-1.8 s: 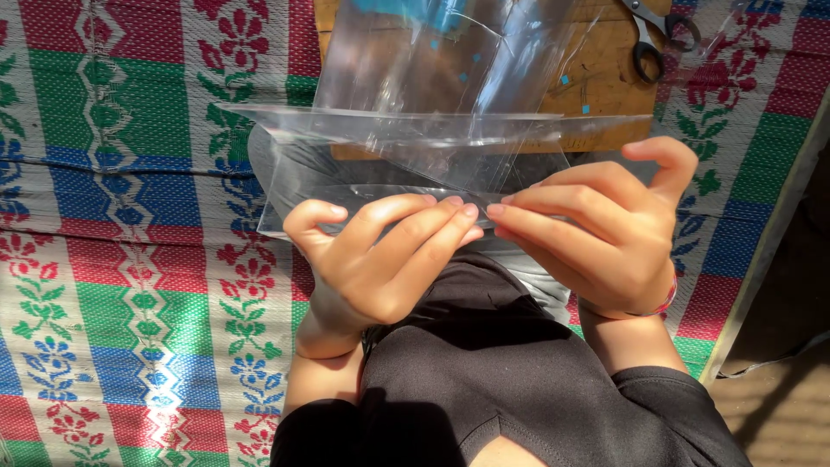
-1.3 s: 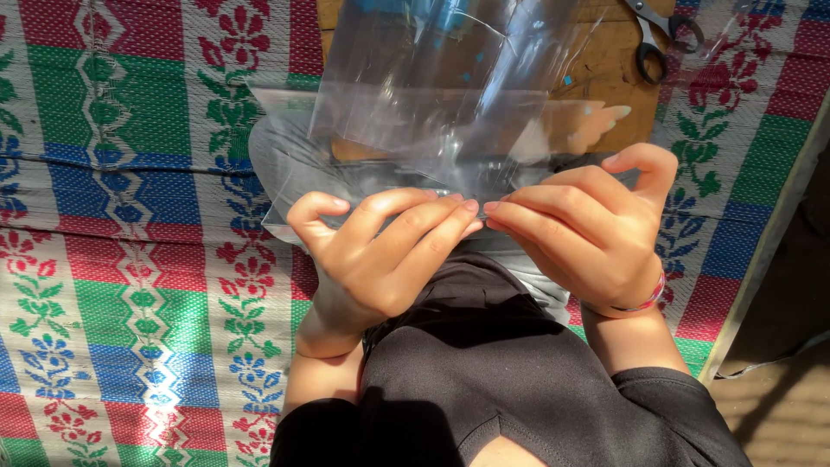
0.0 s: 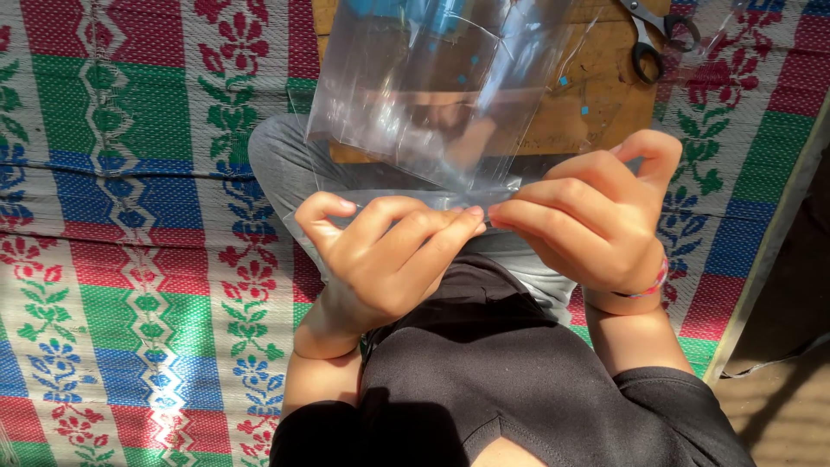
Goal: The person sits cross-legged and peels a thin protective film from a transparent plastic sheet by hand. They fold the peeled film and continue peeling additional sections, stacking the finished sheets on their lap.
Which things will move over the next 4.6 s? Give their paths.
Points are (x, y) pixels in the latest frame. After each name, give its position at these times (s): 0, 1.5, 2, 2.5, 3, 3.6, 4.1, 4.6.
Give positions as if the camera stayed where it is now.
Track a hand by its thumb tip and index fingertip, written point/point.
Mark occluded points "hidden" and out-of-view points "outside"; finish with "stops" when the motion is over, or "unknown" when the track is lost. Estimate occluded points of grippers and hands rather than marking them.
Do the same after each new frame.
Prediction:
clear plastic sheet with scalloped cut edge: (434, 162) (467, 175) (514, 191) (526, 209) (517, 218) (528, 183) (524, 187) (522, 194)
left hand: (462, 216)/(475, 217) (470, 212)/(448, 207) (428, 322)/(398, 200) (412, 236)/(427, 209) (451, 213)/(460, 205) (502, 257)/(505, 222) (488, 231)/(498, 226) (474, 237)/(477, 223)
right hand: (515, 200)/(493, 210) (545, 187)/(548, 178) (678, 228)/(610, 223) (672, 274)/(601, 264) (533, 283)/(522, 189) (496, 247)/(497, 170) (487, 245)/(481, 180) (485, 239)/(483, 180)

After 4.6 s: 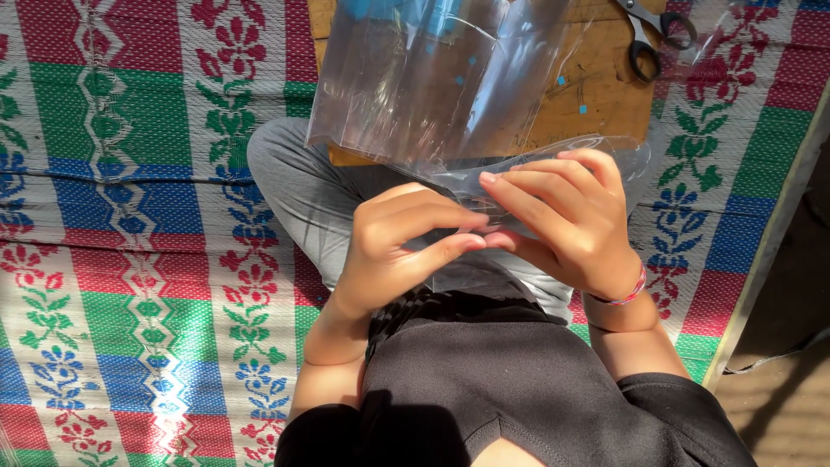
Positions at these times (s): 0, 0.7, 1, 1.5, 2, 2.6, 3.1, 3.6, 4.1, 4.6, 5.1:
clear plastic sheet with scalloped cut edge: (525, 195) (524, 194) (527, 195) (527, 189) (521, 180) (526, 182) (517, 182) (483, 169) (471, 165) (478, 190) (496, 192)
left hand: (478, 238)/(481, 225) (473, 239)/(444, 224) (474, 241)/(466, 200) (477, 228)/(469, 212) (471, 223)/(461, 219) (465, 226)/(460, 225) (472, 234)/(479, 220) (408, 248)/(405, 247) (366, 288)/(391, 270) (376, 299)/(382, 313) (360, 297)/(401, 270)
right hand: (490, 240)/(486, 182) (480, 240)/(483, 186) (486, 243)/(486, 185) (482, 237)/(486, 183) (500, 235)/(494, 191) (501, 220)/(491, 203) (490, 225)/(487, 205) (574, 170)/(637, 64) (585, 144)/(624, 87) (645, 187)/(666, 102) (616, 218)/(618, 214)

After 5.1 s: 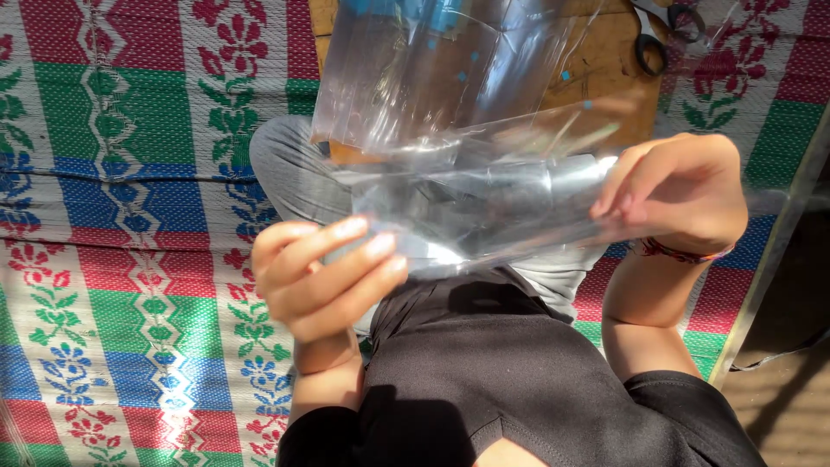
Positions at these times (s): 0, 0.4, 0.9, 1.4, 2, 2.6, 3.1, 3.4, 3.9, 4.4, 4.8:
clear plastic sheet with scalloped cut edge: (499, 188) (504, 182) (509, 169) (522, 168) (515, 175) (519, 177) (515, 146) (504, 146) (494, 158) (476, 167) (475, 173)
left hand: (361, 296)/(403, 268) (444, 270)/(435, 227) (469, 255)/(462, 187) (434, 202)/(480, 200) (501, 248)/(538, 230) (550, 240)/(565, 225) (518, 231)/(552, 184) (534, 244)/(544, 175) (552, 257)/(549, 188) (531, 220)/(527, 195) (529, 216)/(524, 194)
right hand: (622, 215)/(624, 211) (627, 185)/(626, 181) (613, 166)/(613, 165) (627, 222)/(566, 179) (624, 218)/(562, 207) (598, 252)/(562, 181) (563, 243)/(587, 131) (554, 235)/(591, 114) (573, 230)/(630, 92) (569, 198)/(761, 86) (544, 216)/(534, 211)

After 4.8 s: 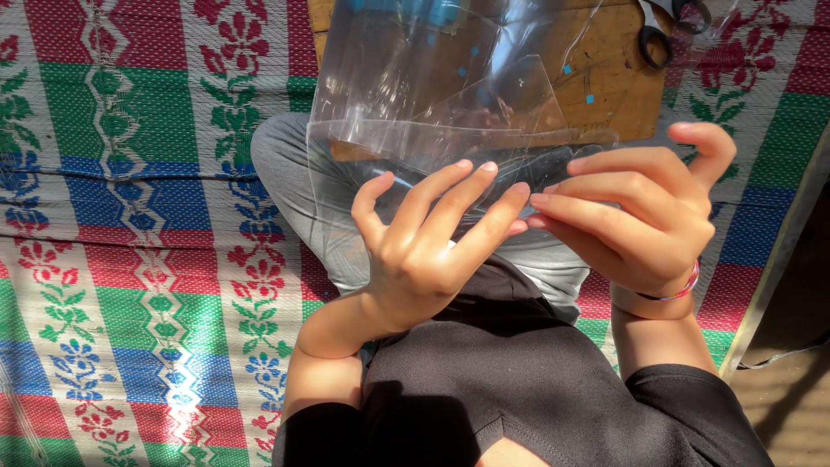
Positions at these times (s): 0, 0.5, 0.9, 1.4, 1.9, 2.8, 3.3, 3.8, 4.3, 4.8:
clear plastic sheet with scalloped cut edge: (473, 169) (470, 169) (471, 161) (472, 155) (472, 147) (485, 137) (491, 140) (492, 126) (500, 126) (504, 127)
left hand: (528, 212)/(522, 189) (515, 214)/(504, 186) (522, 213)/(511, 183) (513, 211)/(498, 181) (523, 220)/(503, 180) (507, 212)/(485, 160) (496, 194)/(484, 171) (491, 209)/(478, 179) (495, 206)/(481, 187) (499, 207)/(487, 191)
right hand: (542, 212)/(533, 206) (561, 181)/(546, 202) (547, 189)/(526, 205) (566, 179)/(536, 201) (544, 192)/(525, 202) (546, 179)/(532, 197) (519, 190)/(512, 180) (552, 178)/(532, 189) (543, 186)/(515, 191) (526, 193)/(516, 197)

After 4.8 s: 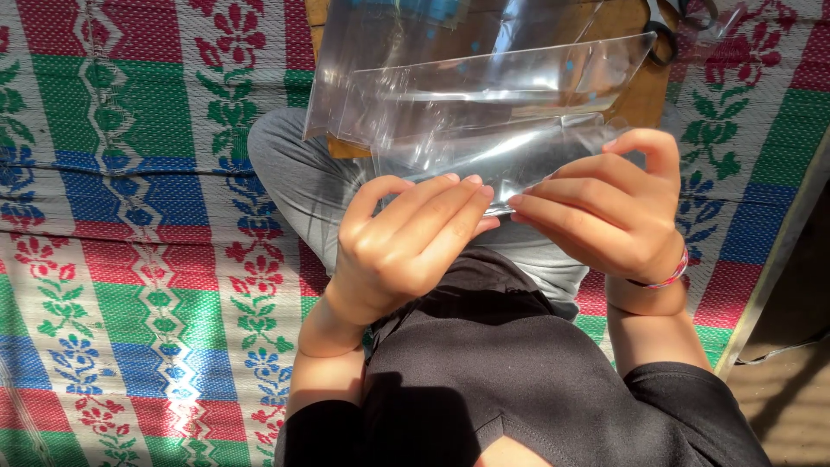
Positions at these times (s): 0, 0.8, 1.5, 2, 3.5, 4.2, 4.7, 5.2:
clear plastic sheet with scalloped cut edge: (506, 130) (515, 127) (526, 136) (526, 140) (488, 171) (474, 205) (465, 225) (469, 238)
left hand: (500, 211)/(487, 195) (475, 219)/(467, 207) (484, 233)/(487, 220) (483, 220)/(487, 228) (363, 213)/(383, 222) (453, 262)/(442, 248) (403, 258)/(397, 252) (365, 306)/(427, 267)
right hand: (528, 197)/(517, 200) (532, 190)/(514, 193) (527, 209)/(512, 213) (530, 214)/(501, 222) (567, 216)/(572, 151) (493, 255)/(544, 247) (527, 247)/(583, 246) (530, 261)/(561, 241)

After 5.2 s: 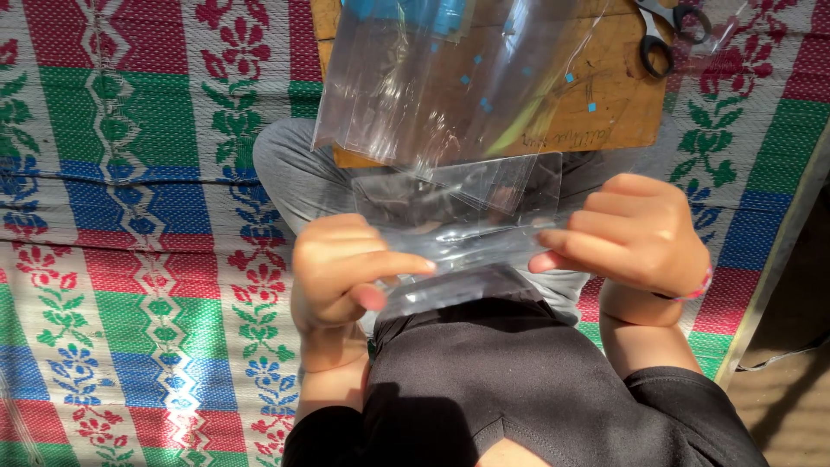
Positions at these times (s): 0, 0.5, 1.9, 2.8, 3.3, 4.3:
clear plastic sheet with scalloped cut edge: (473, 240) (510, 283) (297, 176) (479, 155) (500, 135) (450, 297)
left hand: (373, 307)/(432, 269) (438, 227)/(448, 201) (325, 192)/(315, 188) (436, 212)/(428, 172) (444, 198)/(421, 143) (412, 265)/(423, 230)
right hand: (534, 263)/(564, 243) (611, 345)/(573, 306) (480, 276)/(472, 142) (485, 213)/(503, 143) (444, 227)/(519, 140) (461, 271)/(493, 159)

